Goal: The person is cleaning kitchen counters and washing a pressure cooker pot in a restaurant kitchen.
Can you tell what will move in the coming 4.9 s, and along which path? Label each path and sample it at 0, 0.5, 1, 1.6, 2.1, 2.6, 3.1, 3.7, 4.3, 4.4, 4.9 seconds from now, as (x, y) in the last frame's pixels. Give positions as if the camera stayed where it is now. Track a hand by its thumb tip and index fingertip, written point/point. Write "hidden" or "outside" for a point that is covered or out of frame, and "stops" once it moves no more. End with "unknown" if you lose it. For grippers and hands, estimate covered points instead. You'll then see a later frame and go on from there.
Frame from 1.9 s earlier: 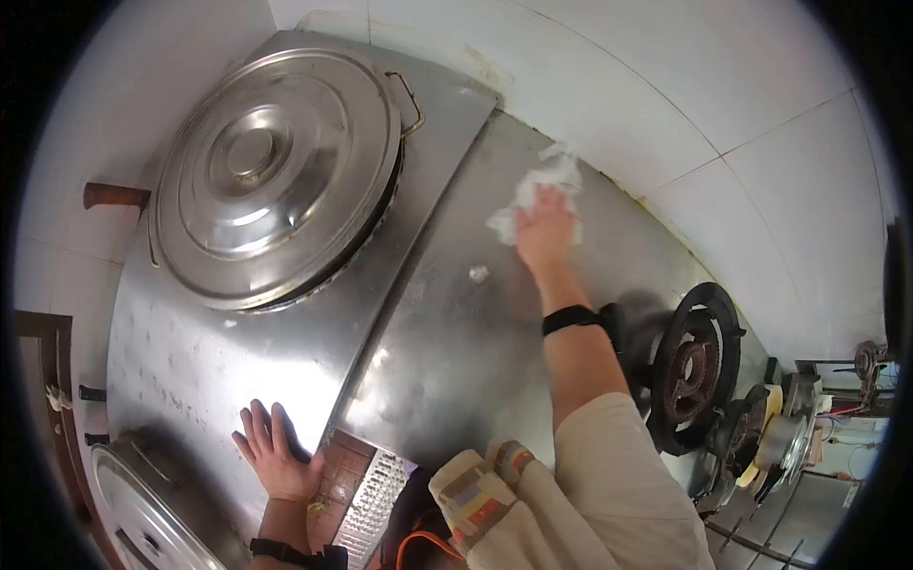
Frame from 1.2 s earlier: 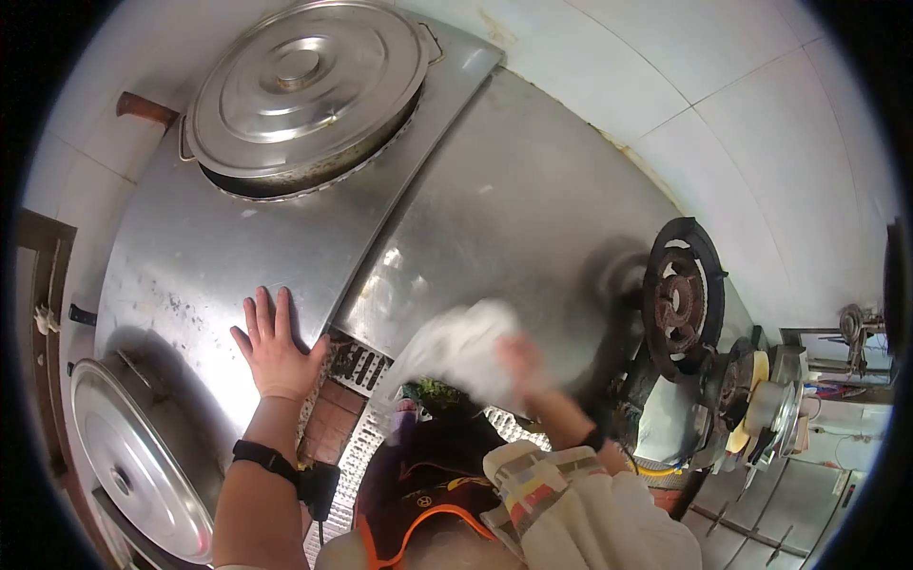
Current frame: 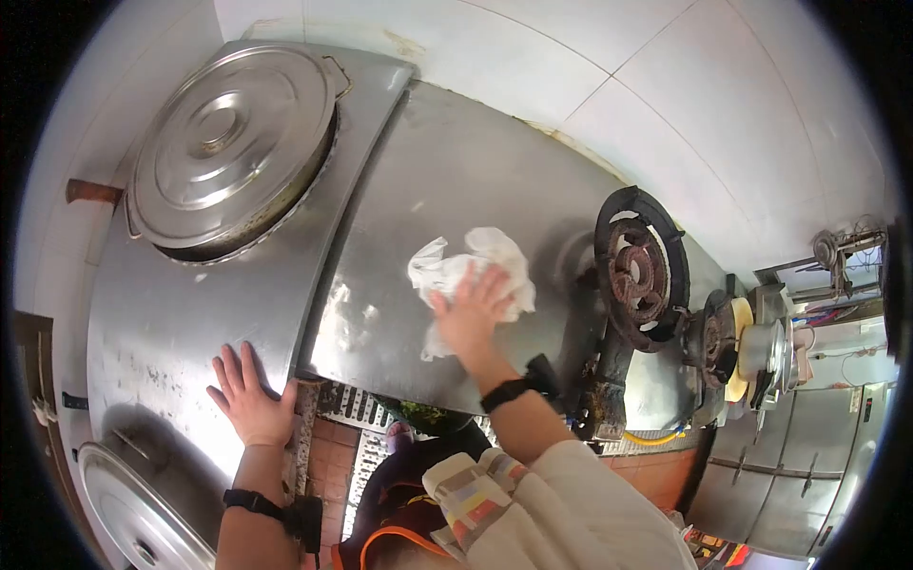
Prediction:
white cleaning cloth: (471, 274) (514, 194) (456, 121) (412, 131) (354, 313) (502, 234) (418, 156) (421, 100) (366, 239) (345, 322) (435, 328)
right hand: (435, 292)/(476, 262) (499, 198)/(528, 179) (435, 116)/(454, 98) (395, 146)/(389, 129) (378, 360)/(345, 349) (510, 238)/(508, 220) (383, 186)/(399, 148) (399, 125)/(400, 104) (377, 278)/(349, 259) (375, 362)/(339, 354) (463, 321)/(464, 292)

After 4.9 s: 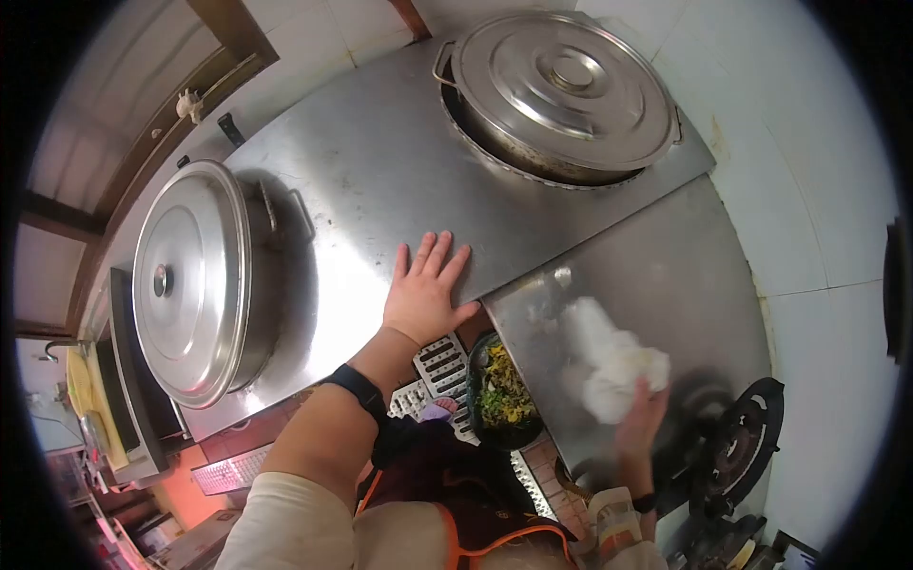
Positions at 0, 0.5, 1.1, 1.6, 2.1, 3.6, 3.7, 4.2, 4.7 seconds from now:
white cleaning cloth: (613, 365) (490, 348) (504, 202) (327, 285) (442, 383) (653, 440) (650, 437) (539, 510) (694, 536)
left hand: (470, 304)/(466, 248) (373, 378)/(379, 357) (305, 357)/(304, 346) (303, 356)/(302, 342) (298, 354)/(293, 336) (443, 369)/(460, 355) (480, 386)/(501, 374) (579, 437)/(589, 428) (575, 537)/(571, 522)
right hand: (641, 377)/(652, 358) (499, 382)/(492, 353) (506, 221)/(532, 198) (329, 299)/(302, 285) (476, 406)/(476, 371) (645, 442)/(673, 437) (624, 426)/(657, 419) (570, 524)/(567, 502) (703, 541)/(705, 531)

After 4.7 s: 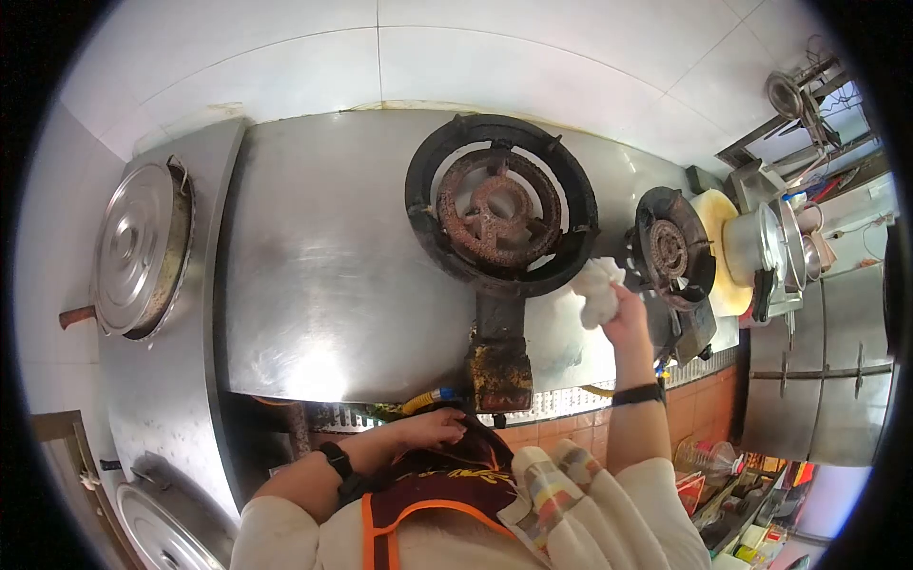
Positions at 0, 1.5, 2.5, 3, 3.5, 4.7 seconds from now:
white cleaning cloth: (598, 289) (520, 213) (552, 236) (552, 236) (552, 236) (539, 228)
large cast-iron gas burner: (499, 217) (312, 192) stops
small white tile piece: hidden (497, 337) (355, 301) (341, 319) (338, 310) (280, 304)
left hand: (461, 435)/(464, 421) (283, 377)/(294, 369) (281, 375)/(294, 373) (274, 374)/(288, 375) (274, 375)/(287, 375) (211, 406)/(190, 390)
right hand: (612, 280)/(603, 271) (545, 218)/(546, 206) (367, 321)/(365, 294) (347, 328)/(339, 306) (350, 326)/(343, 303) (544, 241)/(546, 222)

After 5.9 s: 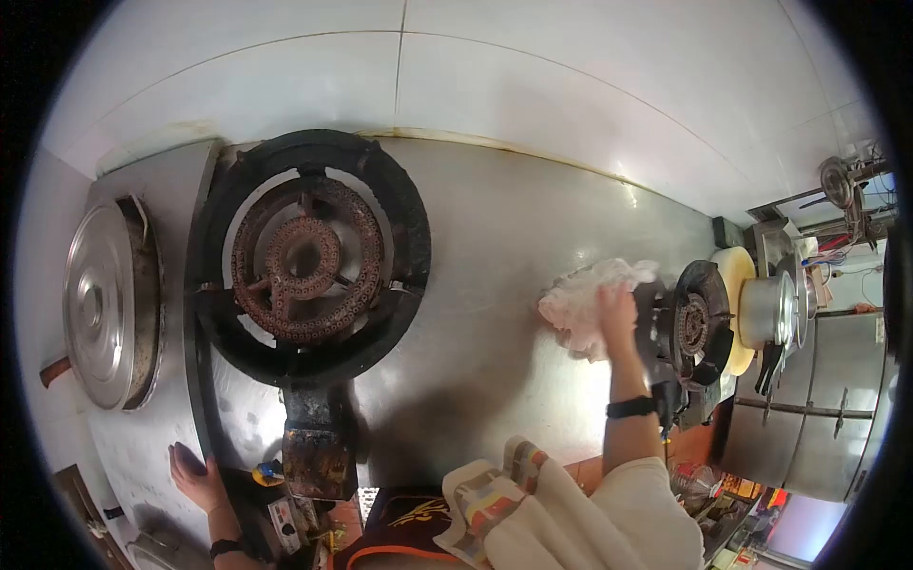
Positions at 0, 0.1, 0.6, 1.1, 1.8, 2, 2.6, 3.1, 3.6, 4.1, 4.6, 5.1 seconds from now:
white cleaning cloth: (588, 302) (588, 290) (503, 199) (452, 361) (498, 184) (504, 192) (470, 232) (459, 371) (430, 452) (623, 377) (377, 501) (511, 452)
left hand: (205, 457)/(174, 445) (205, 456)/(174, 445) (205, 454)/(173, 444) (205, 453)/(173, 445) (204, 453)/(172, 445) (202, 453)/(173, 444) (201, 453)/(174, 443) (201, 453)/(175, 443) (203, 453)/(175, 445) (201, 451)/(175, 443) (200, 451)/(174, 445) (234, 484)/(221, 478)
right hand: (601, 286)/(624, 283) (575, 285)/(608, 284) (473, 202)/(501, 175) (460, 361)/(455, 353) (519, 201)/(521, 188) (519, 219)/(518, 207) (483, 263)/(475, 234) (482, 374)/(466, 352) (432, 455)/(424, 445) (626, 389)/(630, 378) (399, 501)/(384, 492) (563, 455)/(559, 446)

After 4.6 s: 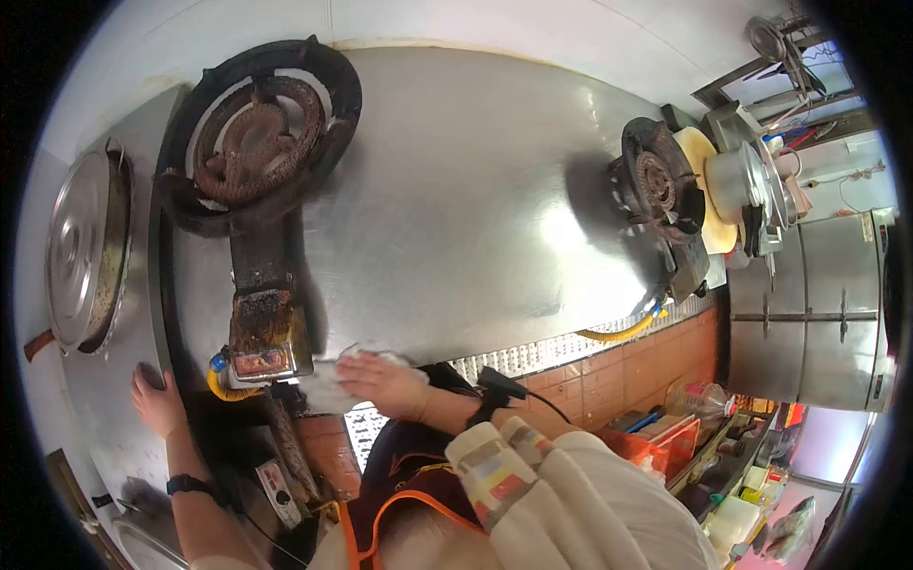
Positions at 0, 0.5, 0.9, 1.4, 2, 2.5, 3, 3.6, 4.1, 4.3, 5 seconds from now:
white cleaning cloth: (334, 383) (481, 297) (517, 233) (542, 269) (404, 356) (385, 375) (289, 411) (587, 385) (696, 315) (701, 285) (664, 303)
dark bin of vegetable scraps: hidden (361, 386) (354, 382) (348, 379) (342, 376) (355, 460) (353, 487) (353, 487) hidden hidden hidden
left hand: (161, 372)/(135, 367) (189, 395)/(175, 387) (293, 390)/(271, 392) (358, 387)/(352, 386) (349, 412)/(337, 415) (378, 481)/(381, 487) (378, 476)/(383, 472) (344, 454)/(343, 439) (624, 352)/(614, 343) (652, 351)/(642, 342) (638, 313)/(617, 301)
right hand: (365, 395)/(346, 382) (543, 311)/(536, 302) (520, 246)/(532, 221) (545, 301)/(552, 275) (409, 364)/(401, 338) (393, 377)/(376, 365) (317, 416)/(299, 408) (605, 379)/(606, 377) (705, 310)/(700, 307) (712, 284)/(704, 279) (671, 291)/(665, 287)

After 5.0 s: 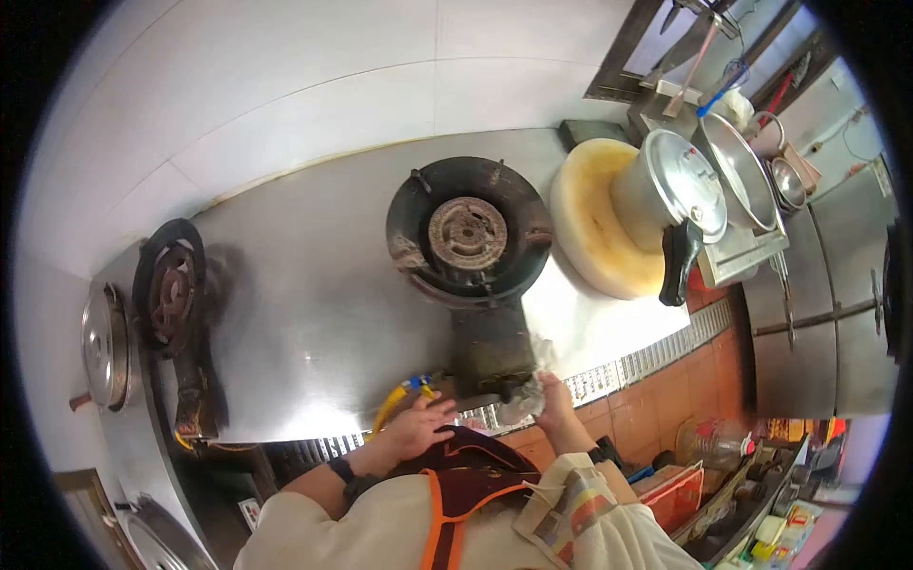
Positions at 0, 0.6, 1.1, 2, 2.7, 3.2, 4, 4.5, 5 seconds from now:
white cleaning cloth: (528, 388) (431, 362) (397, 365) (418, 246) (383, 241) (549, 257) (543, 308) (629, 340) (543, 333)
small black gas burner: (469, 242) (391, 210) (343, 224) (319, 251) (332, 257) stops
left hand: (441, 414)/(441, 395) (350, 368)/(355, 350) (320, 383)/(321, 363) (267, 408)/(274, 404) (270, 457)/(275, 452) (293, 446)/(296, 439) (405, 397)/(404, 387) (402, 399)/(397, 394) (399, 397)/(395, 397)
right hand: (538, 373)/(532, 368) (426, 347)/(423, 346) (389, 356)/(384, 356) (402, 256)/(398, 236) (346, 258)/(340, 237) (556, 280)/(564, 262) (545, 323)/(547, 309) (636, 329)/(639, 320) (546, 336)/(548, 323)

